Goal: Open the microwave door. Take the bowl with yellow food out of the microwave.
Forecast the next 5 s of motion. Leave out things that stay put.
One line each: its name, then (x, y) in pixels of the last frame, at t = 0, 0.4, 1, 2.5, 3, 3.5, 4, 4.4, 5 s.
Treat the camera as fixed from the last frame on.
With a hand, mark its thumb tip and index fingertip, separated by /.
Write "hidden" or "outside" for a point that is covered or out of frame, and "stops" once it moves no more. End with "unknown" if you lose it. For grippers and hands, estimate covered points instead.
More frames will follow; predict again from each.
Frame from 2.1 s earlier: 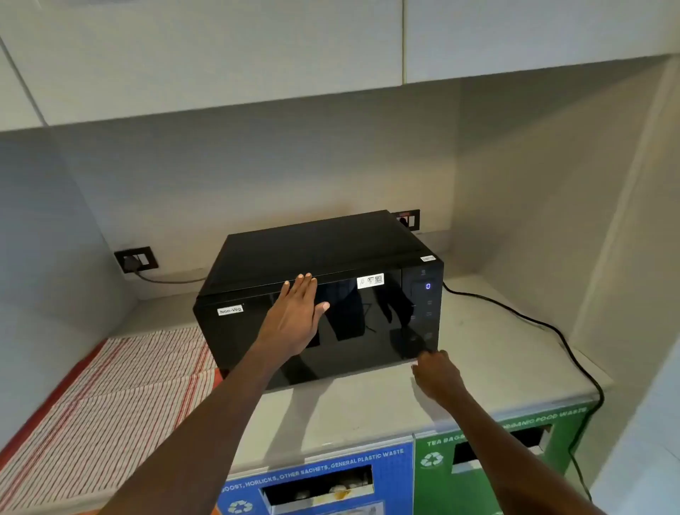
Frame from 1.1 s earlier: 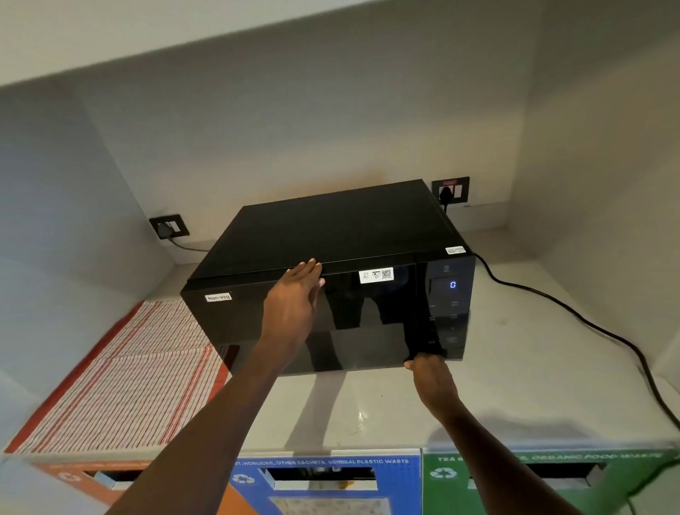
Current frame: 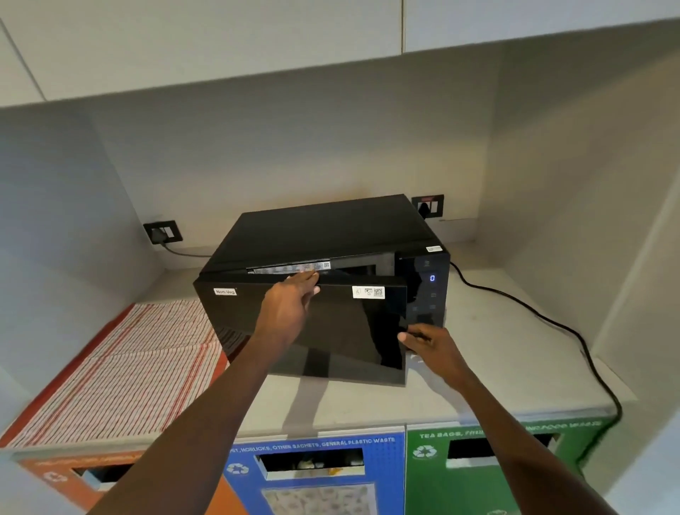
black microwave door: (308, 328) (299, 343) (272, 389) (158, 446) (158, 426) stops
glass bowl with yellow food: hidden hidden (307, 302) (307, 302) (307, 302) (307, 302) (308, 300) (305, 305) (292, 322)
left hand: (310, 293)/(314, 272) (302, 306)/(306, 287) (266, 333)/(267, 317) (130, 385)/(135, 383) (217, 332)/(214, 337) (254, 311)/(261, 318) (283, 305)/(289, 312) (285, 306)/(290, 311) (267, 325)/(268, 325)
right hand: (401, 336)/(400, 337) (400, 331)/(394, 323) (360, 409)/(353, 404) outside (281, 385)/(280, 390) (338, 302)/(340, 316) (322, 284)/(329, 301) (320, 294)/(324, 302) (316, 310)/(319, 321)

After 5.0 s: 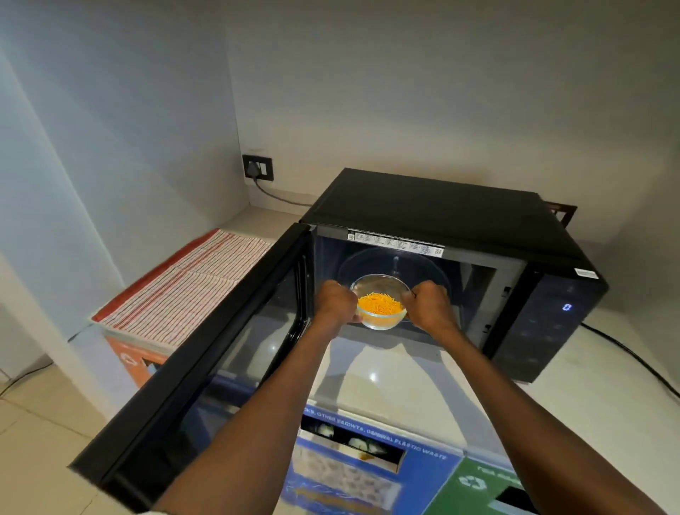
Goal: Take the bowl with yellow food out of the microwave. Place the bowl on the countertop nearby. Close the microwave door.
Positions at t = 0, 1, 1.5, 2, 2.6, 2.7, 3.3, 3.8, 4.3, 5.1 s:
glass bowl with yellow food: (379, 303) (338, 292) (296, 242) (227, 220) (207, 252) (212, 258) (220, 281) (226, 295) (218, 291) (213, 291)
left hand: (353, 296)/(351, 296) (300, 277)/(297, 278) (242, 222)/(244, 220) (168, 195)/(167, 195) (161, 245)/(159, 245) (165, 247)/(167, 250) (185, 270)/(174, 268) (189, 277)/(185, 283) (186, 289)/(172, 285) (212, 266)/(214, 260)
right hand: (407, 297)/(410, 312) (380, 281)/(382, 307) (330, 219)/(341, 248) (260, 200)/(256, 217) (213, 242)/(216, 244) (218, 246)/(222, 247) (226, 276)/(224, 273) (225, 284)/(227, 283) (221, 285)/(222, 280) (234, 239)/(234, 239)

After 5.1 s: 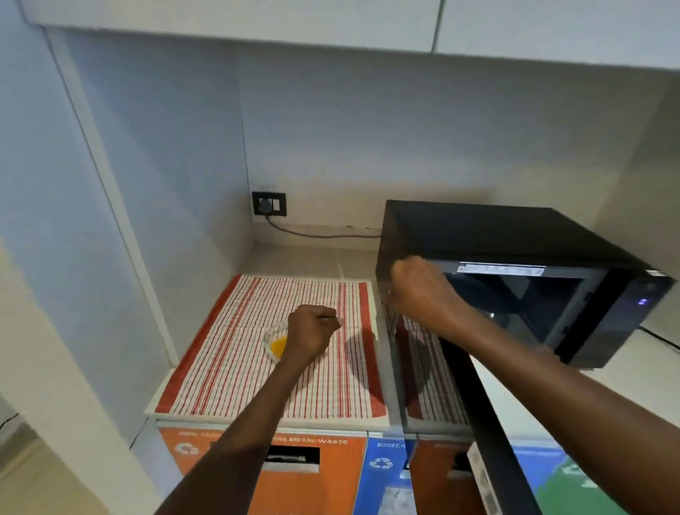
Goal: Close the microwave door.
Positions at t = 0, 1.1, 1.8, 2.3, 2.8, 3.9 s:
black microwave door: (457, 404) (521, 398) (540, 354) (524, 331) (518, 322) (519, 322)
left hand: (342, 320)/(335, 313) (462, 317)/(473, 284) (520, 296)/(522, 279) (504, 289)/(514, 263) (506, 279)/(511, 252) (520, 287)/(511, 257)
right hand: (387, 290)/(393, 291) (527, 357)/(517, 337) (661, 342)/(641, 330) (640, 316)/(637, 297) (620, 298)/(618, 276) (613, 300)/(613, 267)

